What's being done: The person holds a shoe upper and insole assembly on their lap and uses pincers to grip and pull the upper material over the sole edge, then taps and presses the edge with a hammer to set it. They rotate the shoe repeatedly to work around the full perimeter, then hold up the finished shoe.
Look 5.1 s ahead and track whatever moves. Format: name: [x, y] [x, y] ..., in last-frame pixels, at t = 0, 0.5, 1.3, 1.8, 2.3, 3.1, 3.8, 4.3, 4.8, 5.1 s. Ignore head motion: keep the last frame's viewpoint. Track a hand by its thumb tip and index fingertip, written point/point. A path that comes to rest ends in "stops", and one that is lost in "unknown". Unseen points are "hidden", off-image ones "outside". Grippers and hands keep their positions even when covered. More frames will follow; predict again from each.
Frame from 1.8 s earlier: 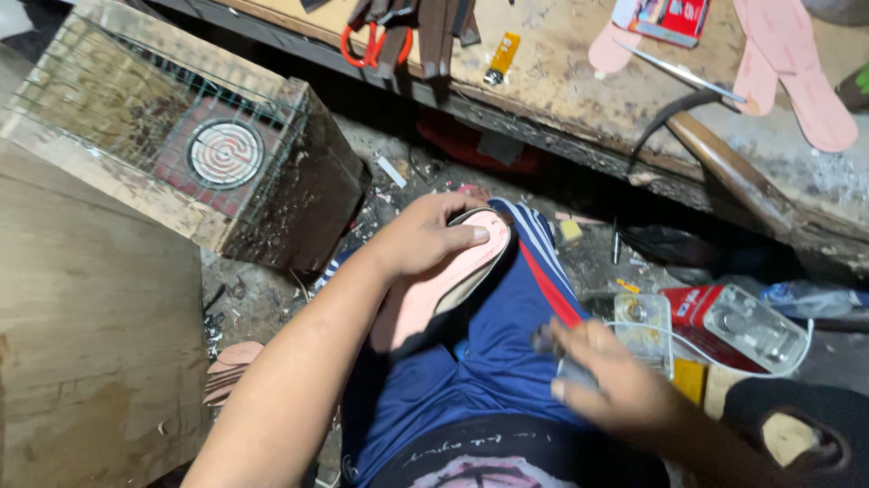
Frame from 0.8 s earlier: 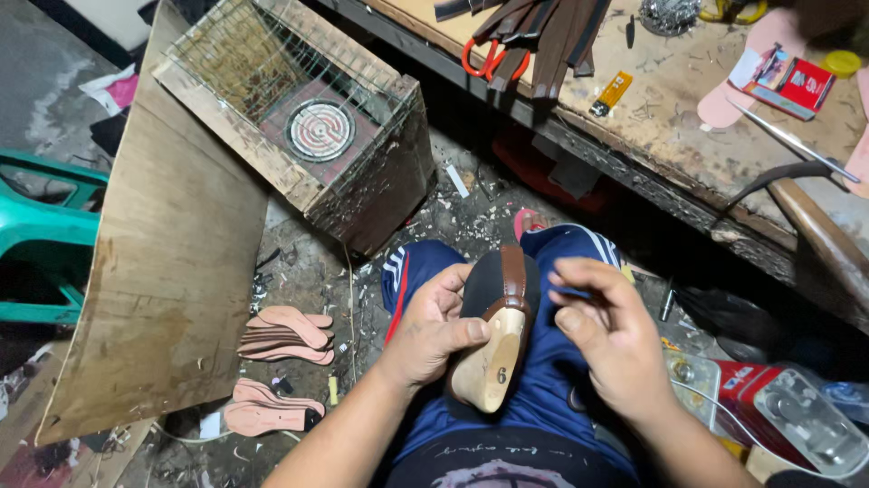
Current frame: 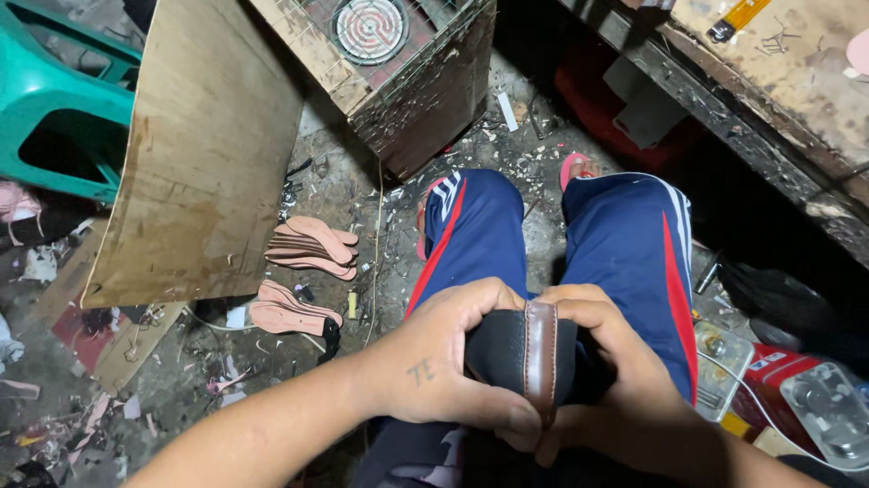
black shoe upper and pink insole on wooden last: [530, 363] [496, 257] [522, 209] [560, 241] [584, 236] [583, 241] [609, 228] [624, 233] [648, 219] [636, 230]
metal pincers with grey handles: hidden hidden hidden [633, 366] [640, 362] [648, 289] [641, 277] [634, 275] [640, 275] [654, 290]
left hand: [520, 426]/[517, 342] [468, 163]/[510, 181] [464, 143]/[501, 139] [598, 196]/[603, 181] [537, 239]/[532, 232] [588, 273]/[604, 228] [594, 256]/[606, 213] [620, 246]/[611, 208] [629, 241]/[607, 219] [663, 246]/[672, 187]
right hand: [539, 454]/[541, 314] [515, 308]/[544, 240] [538, 318]/[575, 273] [611, 387]/[642, 349] [623, 383]/[606, 366] [643, 315]/[660, 274] [636, 309]/[652, 291] [637, 303]/[657, 295] [644, 306]/[657, 269] [647, 313]/[668, 272]

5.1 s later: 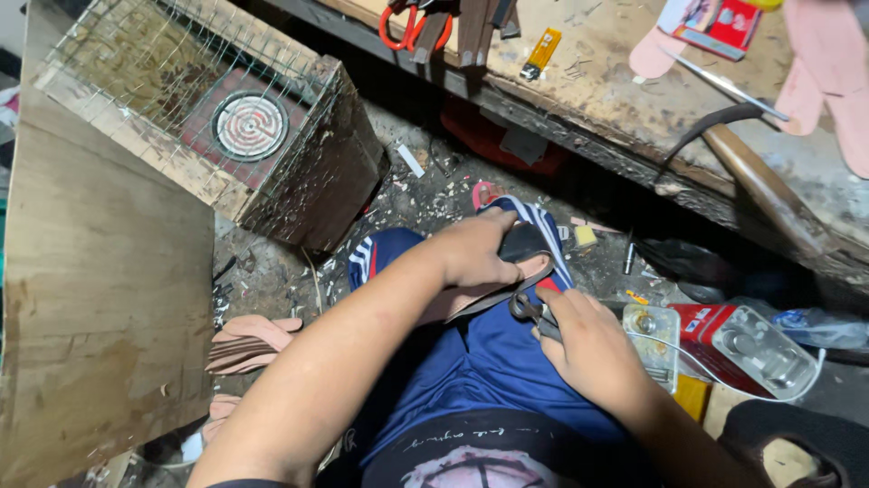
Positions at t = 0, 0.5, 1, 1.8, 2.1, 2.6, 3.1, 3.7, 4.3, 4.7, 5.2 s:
black shoe upper and pink insole on wooden last: [505, 264] [444, 263] [413, 303] [422, 283] [429, 284] [439, 275] [464, 268] [461, 281] [463, 280] [457, 273] [462, 272]
metal pincers with grey handles: [536, 314] [517, 345] [424, 355] [420, 337] [413, 342] [483, 350] [494, 334] [516, 311] [504, 331] [516, 296] [503, 302]
left hand: [528, 274]/[523, 217] [396, 299]/[364, 253] [370, 358]/[371, 314] [371, 344]/[371, 296] [388, 320]/[380, 270] [398, 320]/[395, 264] [456, 289]/[451, 253] [456, 313]/[454, 264] [452, 315]/[456, 260] [454, 303]/[450, 249] [458, 304]/[470, 257]
right hand: [539, 337]/[541, 294] [506, 363]/[493, 350] [416, 383]/[417, 334] [433, 368]/[446, 348] [423, 371]/[437, 352] [477, 355]/[478, 344] [488, 327]/[469, 324] [521, 344]/[511, 323] [502, 339]/[484, 328] [506, 312]/[517, 291] [503, 331]/[511, 305]

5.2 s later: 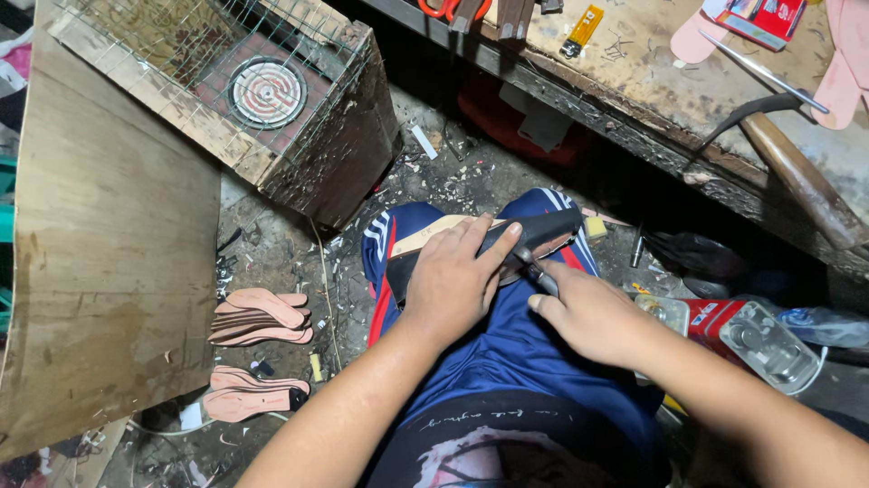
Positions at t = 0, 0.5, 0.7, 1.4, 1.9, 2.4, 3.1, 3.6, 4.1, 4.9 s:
black shoe upper and pink insole on wooden last: [505, 240] [519, 238] [524, 234] [525, 236] [506, 263] [488, 263] [493, 260] [498, 260] [502, 252] [503, 248]
metal pincers with grey handles: [539, 275] [542, 276] [544, 307] [565, 301] [538, 318] [496, 307] [493, 309] [506, 307] [510, 295] [520, 297]
left hand: [498, 272]/[516, 224] [515, 247]/[522, 208] [516, 251]/[524, 214] [536, 246]/[509, 235] [504, 253]/[504, 228] [445, 316]/[450, 263] [454, 313]/[452, 252] [467, 297]/[462, 244] [479, 284]/[466, 234] [489, 276]/[471, 226]
right hand: [538, 302]/[545, 278] [543, 306]/[550, 275] [542, 306]/[524, 297] [555, 319]/[556, 276] [544, 347]/[540, 289] [504, 340]/[512, 291] [505, 342]/[517, 320] [523, 337]/[537, 323] [527, 326]/[534, 294] [528, 317]/[534, 272]

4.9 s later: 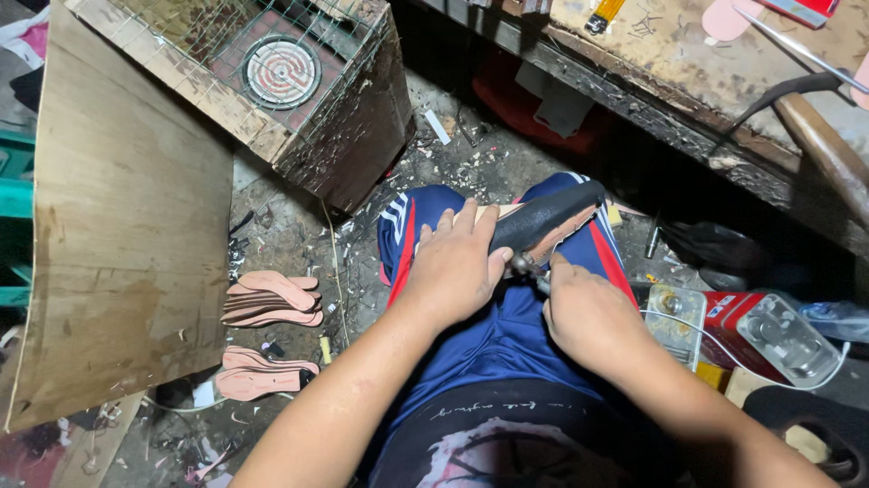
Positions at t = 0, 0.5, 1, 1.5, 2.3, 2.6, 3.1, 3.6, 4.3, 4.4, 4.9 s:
black shoe upper and pink insole on wooden last: [523, 226] [527, 228] [532, 224] [536, 218] [544, 216] [532, 228] [533, 219] [519, 216] [500, 219] [501, 219] [508, 219]
metal pincers with grey handles: [538, 278] [544, 275] [554, 271] [557, 262] [586, 340] stops
wooden-handled cobbler's hammer: [819, 142] [819, 142] [819, 142] [819, 142] [824, 117] [824, 127] [728, 221] [606, 212] [542, 211] [543, 220] [532, 240]
left hand: [508, 255]/[490, 204] [512, 262]/[494, 210] [523, 257]/[507, 205] [534, 247]/[511, 206] [551, 247]/[524, 204] [532, 254]/[533, 193] [535, 242]/[547, 195] [468, 246]/[480, 198] [453, 245]/[465, 207] stops
right hand: [547, 297]/[554, 252] [562, 300]/[576, 284] [584, 290]/[589, 274] [584, 281]/[598, 271] [743, 210]/[798, 179] [808, 169]/[860, 152] [640, 247]/[635, 230] [592, 247]/[600, 228] [541, 250]/[544, 218] [540, 260]/[560, 242] [535, 275]/[548, 245]

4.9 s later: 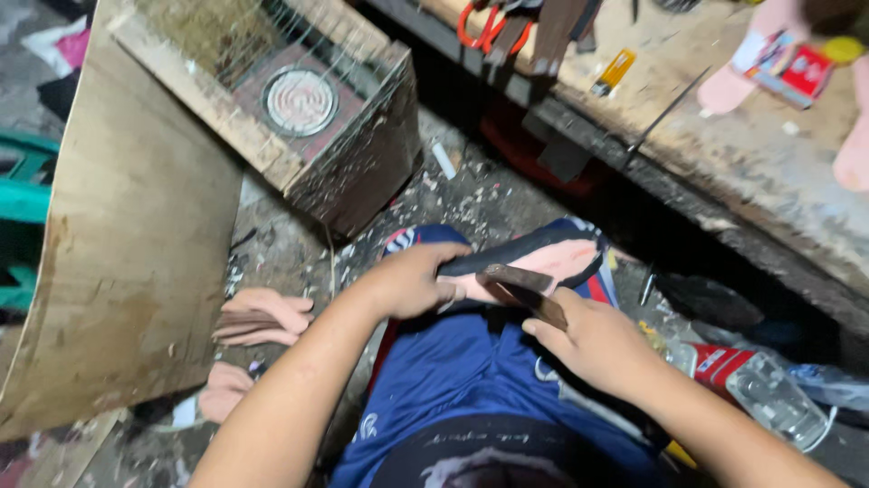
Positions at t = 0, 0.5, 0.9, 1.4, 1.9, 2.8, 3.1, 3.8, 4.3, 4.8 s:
black shoe upper and pink insole on wooden last: [509, 267] [543, 271] [459, 270] [465, 288] [476, 276] [467, 274] [479, 277] [483, 269] [490, 260] [498, 257]
metal pincers with grey handles: [568, 385] [568, 385] [571, 379] [501, 354] [489, 317] [474, 317] [476, 322] [490, 323] [496, 301] [503, 300]
wooden-handled cobbler's hammer: [532, 296] [812, 196] [794, 209] stops
left hand: [458, 294]/[468, 255] [571, 252]/[560, 199] [427, 268]/[411, 236] [447, 303]/[436, 264] [445, 300]/[434, 271] [436, 325]/[442, 261] [443, 336]/[452, 269] [458, 305]/[459, 262] [466, 291]/[470, 254] [480, 285]/[483, 245]
right hand: [532, 325]/[547, 296] [799, 239]/[845, 218] [581, 397]/[591, 352] [485, 357]/[471, 358] [470, 343]/[466, 312] [463, 335]/[464, 309] [483, 371]/[494, 336] [499, 348]/[510, 330] [510, 328]/[519, 310] [513, 323]/[523, 304]

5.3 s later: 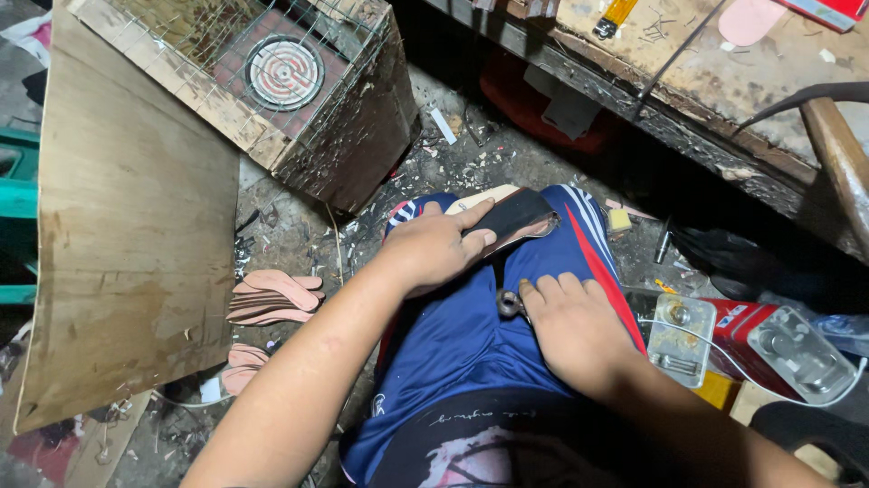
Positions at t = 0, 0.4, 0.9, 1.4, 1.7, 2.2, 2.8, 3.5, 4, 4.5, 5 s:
black shoe upper and pink insole on wooden last: [497, 224] [502, 219] [510, 218] [492, 259] [488, 259] [478, 264] [464, 268] [451, 254] [464, 253] [469, 241] [486, 175]
metal pincers with grey handles: [516, 305] [523, 320] [585, 372] stops
wooden-handled cobbler's hammer: [835, 152] [835, 152] [835, 152] [780, 199] [586, 265] [592, 290] [492, 290] [520, 256] [436, 274] [650, 205] [852, 163]
left hand: [490, 238]/[488, 200] [491, 258]/[489, 193] [500, 248]/[504, 187] [444, 287]/[449, 253] [449, 287]/[456, 256] [442, 293]/[448, 263] [437, 298]/[440, 269] [422, 285]/[419, 233] [428, 285]/[422, 237] [435, 273]/[441, 221] [458, 272]/[454, 183]
right hand: [541, 317]/[525, 283] [550, 333]/[531, 294] [691, 286]/[714, 246] [735, 250]/[744, 239] [587, 298]/[609, 275] [547, 306]/[553, 279] [490, 326]/[508, 291] [550, 294]/[554, 226] [491, 310]/[476, 247] [675, 257]/[684, 194] [839, 184]/outside

